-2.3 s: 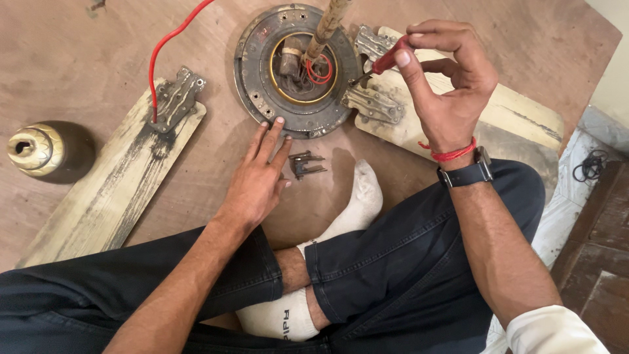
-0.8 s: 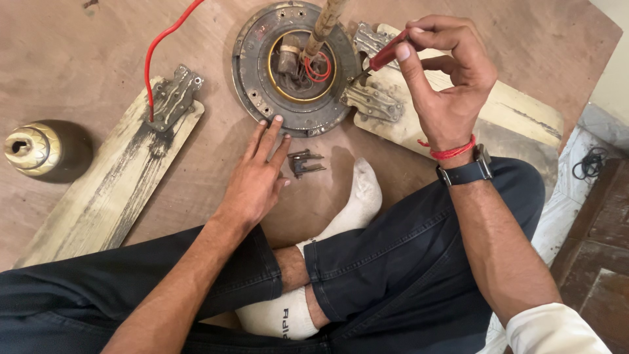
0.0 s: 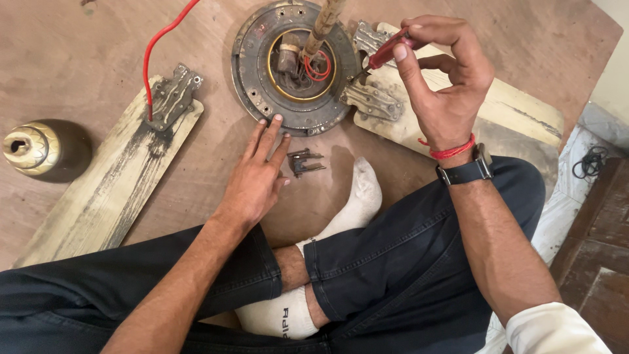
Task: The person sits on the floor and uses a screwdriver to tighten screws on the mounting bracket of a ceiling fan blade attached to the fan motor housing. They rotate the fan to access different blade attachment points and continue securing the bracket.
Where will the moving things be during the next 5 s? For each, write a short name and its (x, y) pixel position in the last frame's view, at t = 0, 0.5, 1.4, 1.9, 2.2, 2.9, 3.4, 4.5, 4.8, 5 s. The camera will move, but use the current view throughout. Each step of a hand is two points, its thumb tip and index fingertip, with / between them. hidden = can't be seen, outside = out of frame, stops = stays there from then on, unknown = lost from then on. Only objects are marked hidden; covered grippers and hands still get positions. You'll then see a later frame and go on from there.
red-handled screwdriver: (381, 56) (381, 54) (382, 53) (383, 53) (383, 54) (383, 54) (382, 54) (384, 58) (395, 77) (403, 109)
left hand: (284, 183)/(287, 136) (281, 183)/(287, 136) (282, 182)/(287, 135) (281, 181)/(287, 134) (281, 181)/(287, 134) (279, 181)/(286, 135) (280, 182)/(286, 134) (282, 183)/(285, 137) (287, 202)/(288, 159) (290, 203)/(288, 164)
right hand: (400, 48)/(415, 40) (393, 51)/(407, 32) (395, 51)/(412, 29) (393, 50)/(413, 37) (393, 52)/(408, 26) (392, 56)/(406, 40) (387, 56)/(407, 42) (386, 57)/(411, 41) (405, 71)/(432, 49) (417, 87)/(434, 60)

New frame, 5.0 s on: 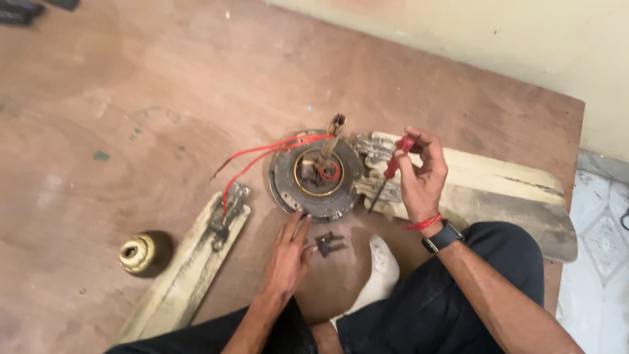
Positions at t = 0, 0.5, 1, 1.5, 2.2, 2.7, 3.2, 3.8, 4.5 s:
red-handled screwdriver: (392, 167) (408, 176) (398, 178) (395, 186) (379, 171) (364, 149) (363, 149) (362, 135) (332, 141)
ceiling fan motor assembly with downrod: (316, 175) (316, 175) (346, 193) (352, 178) (345, 158) (347, 152) (348, 145) (345, 140) (321, 132)
left hand: (313, 250)/(309, 216) (326, 222)/(302, 172) (329, 176)/(327, 169) (325, 156)/(317, 147) (323, 134)/(316, 126) (327, 130)/(323, 121) (313, 137)/(312, 127) (307, 143)/(312, 134) (284, 133)/(280, 120)
right hand: (400, 150)/(408, 131) (427, 158)/(422, 149) (414, 157)/(406, 148) (386, 156)/(379, 152) (367, 173)/(370, 152) (351, 159)/(360, 144) (349, 153)/(362, 114) (348, 137)/(353, 106) (312, 152)/(333, 149)

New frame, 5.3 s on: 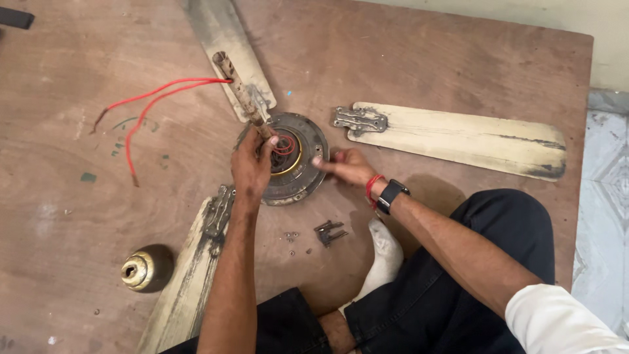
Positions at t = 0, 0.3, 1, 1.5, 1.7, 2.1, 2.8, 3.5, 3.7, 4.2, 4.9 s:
red-handled screwdriver: (339, 156) (336, 157) (349, 150) (363, 122) (363, 123) (366, 122) (363, 160) (360, 161) stops
ceiling fan motor assembly with downrod: (282, 158) (285, 156) (296, 162) (292, 161) (295, 163) stops
cream fan blade with metal bracket: (451, 137) (451, 137) (451, 137) (439, 137) (441, 139) (443, 145) (429, 164) (426, 165) (428, 162) (424, 162) (424, 166)
left hand: (273, 141)/(270, 136) (274, 139)/(272, 135) (289, 152)/(287, 145) (330, 161)/(274, 138) (342, 173)/(273, 147) (334, 184)/(278, 142) (339, 184)/(283, 141) (341, 182)/(290, 146) (340, 182)/(288, 147) (337, 175)/(287, 146) (334, 173)/(285, 147)
right hand: (319, 163)/(333, 170) (313, 167)/(333, 167) (333, 167)/(352, 165) (351, 132)/(350, 106) (348, 135)/(356, 107) (360, 140)/(363, 122) (354, 175)/(348, 151) (351, 173)/(346, 153) (350, 174)/(344, 152) stops

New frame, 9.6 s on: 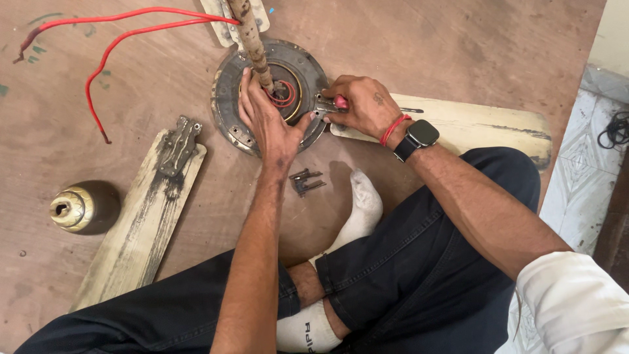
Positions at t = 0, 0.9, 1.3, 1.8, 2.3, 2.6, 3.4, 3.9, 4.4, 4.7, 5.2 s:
red-handled screwdriver: (341, 101) (342, 98) (342, 97) (343, 95) (343, 96) (343, 95) (343, 97) (344, 95) (308, 200) (311, 190) (318, 180)
right hand: (328, 121)/(325, 94) (328, 123)/(329, 94) (328, 122)/(330, 96) (329, 121)/(331, 94) (329, 123)/(330, 95) (329, 122)/(331, 96) (329, 121)/(330, 94) (327, 117)/(331, 97) (313, 203)/(307, 200) (315, 192)/(305, 186) (329, 200)/(315, 183)

